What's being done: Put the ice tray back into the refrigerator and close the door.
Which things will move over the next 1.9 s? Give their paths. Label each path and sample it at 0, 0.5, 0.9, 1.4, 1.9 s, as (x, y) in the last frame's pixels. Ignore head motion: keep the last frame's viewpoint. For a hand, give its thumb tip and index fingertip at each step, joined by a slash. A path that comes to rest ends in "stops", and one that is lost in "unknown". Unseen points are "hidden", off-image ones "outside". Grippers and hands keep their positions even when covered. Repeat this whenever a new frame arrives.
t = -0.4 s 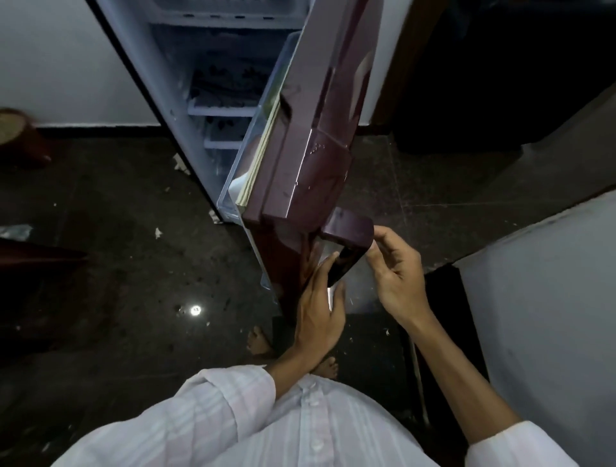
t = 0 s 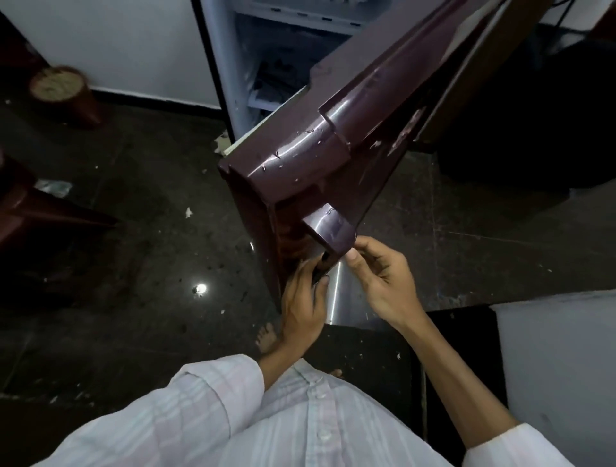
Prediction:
maroon refrigerator door: (351, 140) (309, 92) (295, 59) (300, 32) (307, 24)
left hand: (323, 274)/(319, 258) (246, 210)/(251, 204) (216, 163)/(219, 156) (203, 114)/(208, 107) (206, 96)/(211, 88)
right hand: (347, 249)/(338, 240) (249, 192)/(246, 181) (213, 137)/(215, 127) (199, 82)/(205, 70) (201, 62)/(210, 54)

